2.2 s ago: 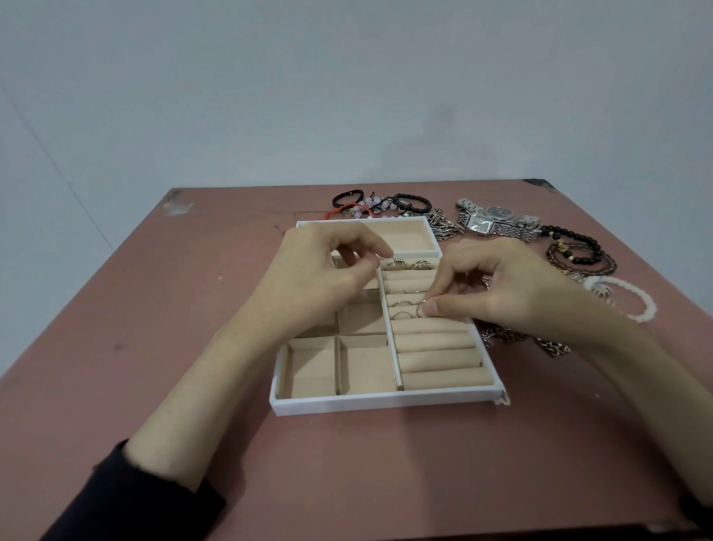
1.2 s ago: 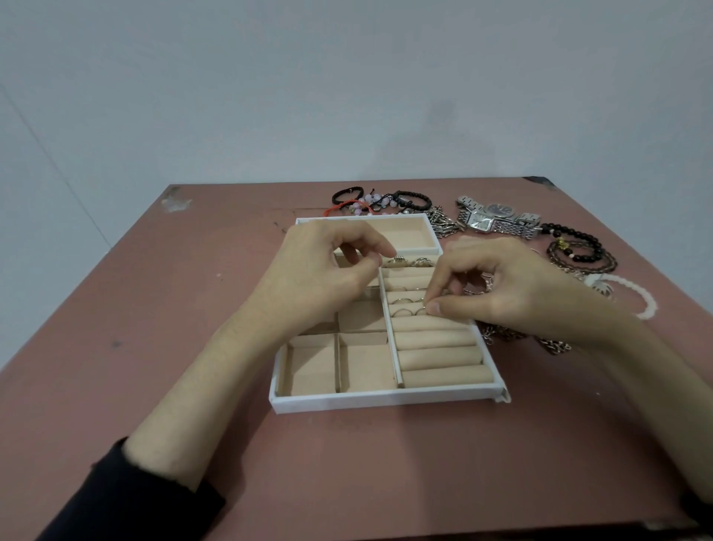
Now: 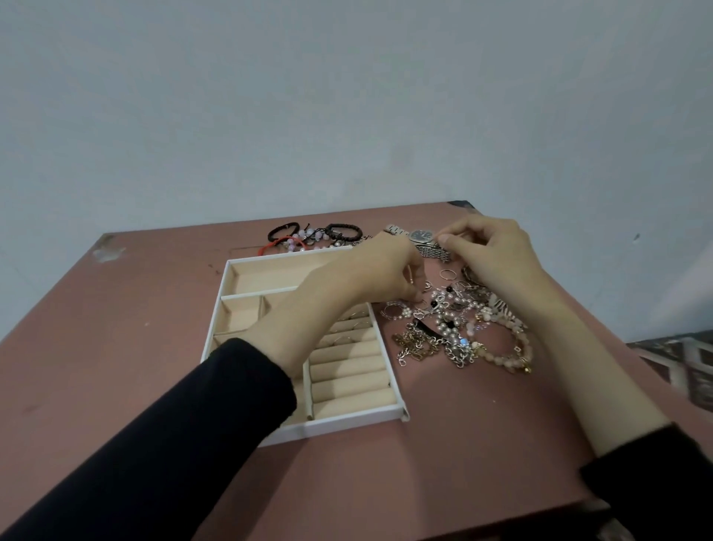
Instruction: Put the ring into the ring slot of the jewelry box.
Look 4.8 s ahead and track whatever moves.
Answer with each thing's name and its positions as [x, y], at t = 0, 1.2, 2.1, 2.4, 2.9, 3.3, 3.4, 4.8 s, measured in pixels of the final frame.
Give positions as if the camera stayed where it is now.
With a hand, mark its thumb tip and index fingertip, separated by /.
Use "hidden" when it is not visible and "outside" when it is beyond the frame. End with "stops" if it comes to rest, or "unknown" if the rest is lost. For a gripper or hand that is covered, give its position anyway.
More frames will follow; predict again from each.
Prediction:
thin decorated ring: hidden [405, 292] [382, 277] [361, 324] stops
thin gold ring: [410, 276] [337, 267] [329, 273] [326, 278] [324, 275] [326, 277] [326, 276] [326, 352]
left hand: [424, 295]/[425, 288] [344, 264]/[351, 261] [337, 275]/[345, 261] [334, 277]/[341, 274] [332, 277]/[339, 272] [332, 278]/[338, 275] [334, 278]/[340, 275] [333, 348]/[342, 339]
right hand: [440, 232]/[435, 236] [389, 291]/[415, 295] [376, 287]/[384, 283] [352, 330]/[360, 325] [352, 340]/[358, 340] [353, 340]/[360, 340] [354, 339]/[358, 339] [367, 283]/[359, 281]

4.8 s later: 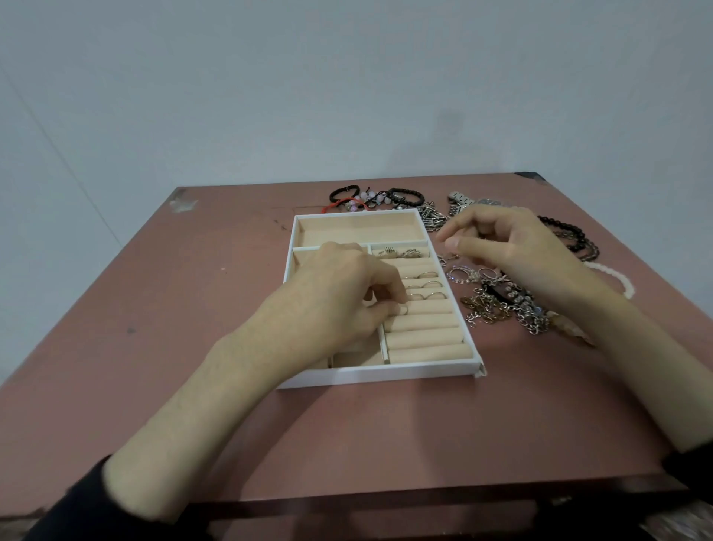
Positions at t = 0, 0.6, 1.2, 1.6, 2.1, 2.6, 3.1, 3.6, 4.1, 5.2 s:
thin metal ring: hidden hidden hidden hidden [508, 250] [496, 221] [496, 215] [498, 210] [433, 264] [420, 310]
thin gold ring: hidden hidden hidden hidden hidden hidden [471, 263] [467, 234] [410, 271] [401, 260]
left hand: [408, 301]/[416, 294] [395, 298]/[409, 305] [436, 272]/[443, 270] [486, 244]/[495, 240] [490, 252]/[494, 245] [489, 263]/[488, 260] [494, 264]/[484, 254] [490, 259]/[489, 242] [418, 259]/[414, 253] [407, 250]/[402, 248]
right hand: [442, 243]/[433, 240] [444, 242]/[436, 238] [520, 181]/[514, 181] [509, 242]/[516, 244] [505, 247]/[522, 252] [497, 214]/[506, 219] [498, 208]/[508, 211] [501, 204]/[513, 206] [434, 265]/[448, 261] [420, 308]/[419, 304]

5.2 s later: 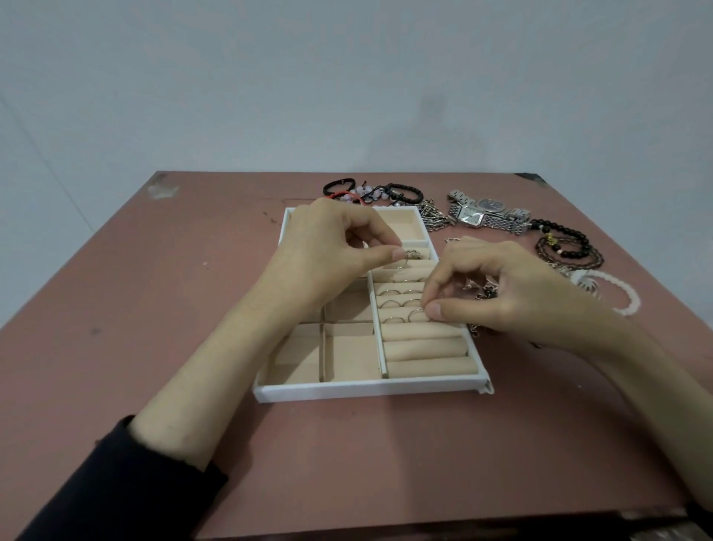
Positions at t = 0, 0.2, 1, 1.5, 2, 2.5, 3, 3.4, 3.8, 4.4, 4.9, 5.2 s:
thin metal ring: [418, 316] [417, 319] hidden hidden hidden hidden hidden hidden [403, 321] stops
thin gold ring: [400, 261] [400, 261] [446, 299] [446, 310] [439, 312] hidden hidden hidden [428, 322] stops
thin silver ring: hidden hidden hidden hidden hidden hidden hidden [537, 259] [526, 252] [527, 252] [529, 235] [527, 237]
silver heart-link jewelry: [481, 250] [481, 250] [481, 250] [481, 250] [481, 250] [481, 250] [487, 253] [493, 255] [498, 258] [501, 254] [501, 254] hidden
left hand: [409, 251]/[404, 250] [410, 252]/[405, 250] [456, 301]/[454, 302] [462, 310]/[461, 312] [451, 313]/[464, 316] [460, 292]/[471, 294] [513, 244]/[525, 245] [491, 247]/[522, 264] [477, 243]/[507, 262] [472, 228]/[503, 245] [477, 251]/[494, 255] [484, 263]/[493, 261]
right hand: [422, 316]/[421, 311] [421, 319]/[419, 316] [447, 234]/[443, 237] [447, 233]/[443, 236] [462, 218]/[456, 221] [509, 196]/[500, 202] [569, 246]/[549, 247] [571, 251]/[535, 256] [521, 246]/[519, 243] [513, 254]/[531, 254] [523, 232]/[537, 234] [521, 234]/[535, 237]

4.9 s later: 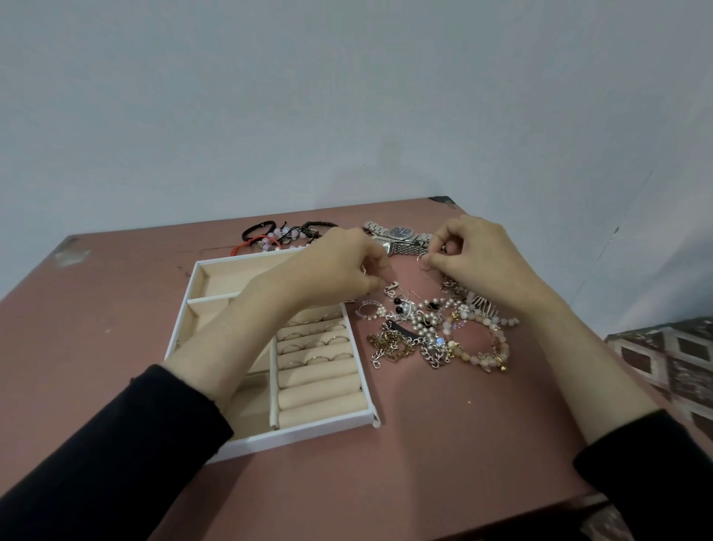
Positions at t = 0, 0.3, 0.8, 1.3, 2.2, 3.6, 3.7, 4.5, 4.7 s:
thin silver ring: [424, 261] [424, 263] [423, 264] [423, 264] [423, 264] [431, 248] [431, 248] [418, 253] [385, 266]
thin metal ring: hidden hidden hidden hidden hidden hidden [378, 282] [362, 258] [315, 271]
left hand: [379, 282]/[394, 284] [389, 292]/[397, 289] [393, 285]/[399, 285] [397, 283]/[386, 287] [391, 274]/[386, 287] [388, 288]/[382, 283] [387, 288]/[384, 284] [366, 253]/[369, 258] [318, 270]/[326, 261]
right hand: [419, 258]/[431, 260] [419, 260]/[430, 262] [418, 260]/[427, 260] [417, 260]/[428, 260] [419, 262]/[428, 261] [432, 242]/[434, 244] [432, 243]/[433, 244] [414, 252]/[424, 248] [381, 265]/[382, 256]

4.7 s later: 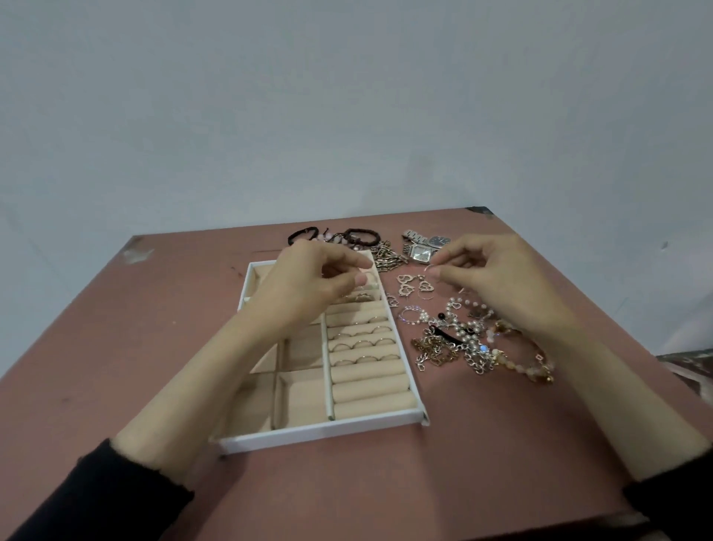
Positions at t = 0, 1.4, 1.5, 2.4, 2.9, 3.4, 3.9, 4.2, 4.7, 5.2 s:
thin silver ring: [429, 273] [370, 348] [371, 348] [369, 364] [367, 374] stops
thin metal ring: [363, 276] [348, 376] stops
left hand: [367, 274]/[374, 267] [354, 370]/[367, 366] [356, 371]/[370, 368] [312, 284]/[328, 270] [312, 285]/[328, 276] [312, 285]/[329, 277] [406, 283]/[409, 279] [436, 298]/[430, 287] [426, 288]/[414, 300] [431, 255]/[437, 264]
right hand: [427, 271]/[429, 263] [363, 350]/[376, 350] [364, 352]/[378, 351] [363, 365]/[379, 363] [372, 366]/[357, 358] [376, 369]/[370, 372] [459, 232]/[452, 233] [478, 248]/[467, 248] [491, 248]/[476, 249] [498, 276]/[463, 284]

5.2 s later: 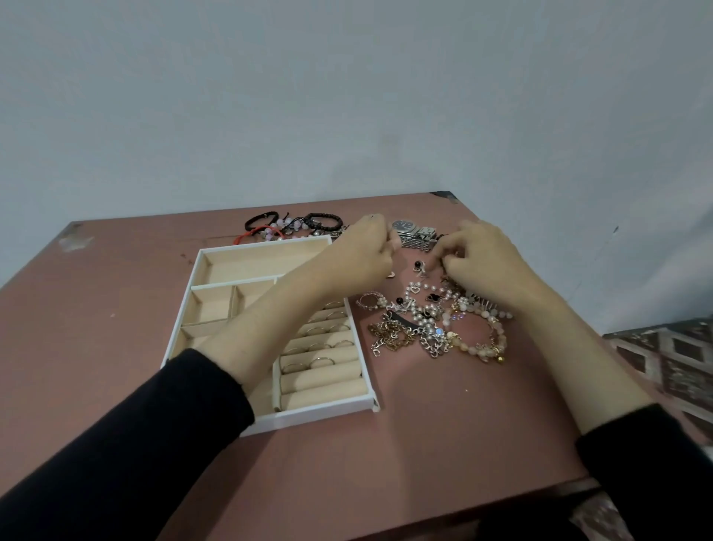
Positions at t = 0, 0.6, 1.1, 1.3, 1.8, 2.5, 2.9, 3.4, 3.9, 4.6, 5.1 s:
slim silver ring: [391, 245] [381, 232] [374, 233] [370, 237] [364, 238] [361, 240] [343, 247] [346, 250] [334, 250] [303, 279] [302, 277]
left hand: [389, 239]/[394, 248] [381, 235]/[383, 249] [382, 244]/[376, 225] [377, 245]/[372, 226] [369, 245]/[366, 227] [365, 249]/[367, 231] [352, 251]/[353, 237] [355, 254]/[356, 240] [343, 255]/[346, 243] [310, 283]/[312, 268] [308, 280]/[310, 266]
right hand: [455, 259]/[422, 268] [430, 258]/[401, 264] [388, 279]/[373, 282] [372, 294]/[364, 293] [389, 265]/[390, 270] [356, 300]/[365, 295] [359, 293]/[374, 297] [363, 299]/[376, 296] [363, 295]/[372, 297] [348, 318]/[361, 313] [352, 295]/[363, 293]

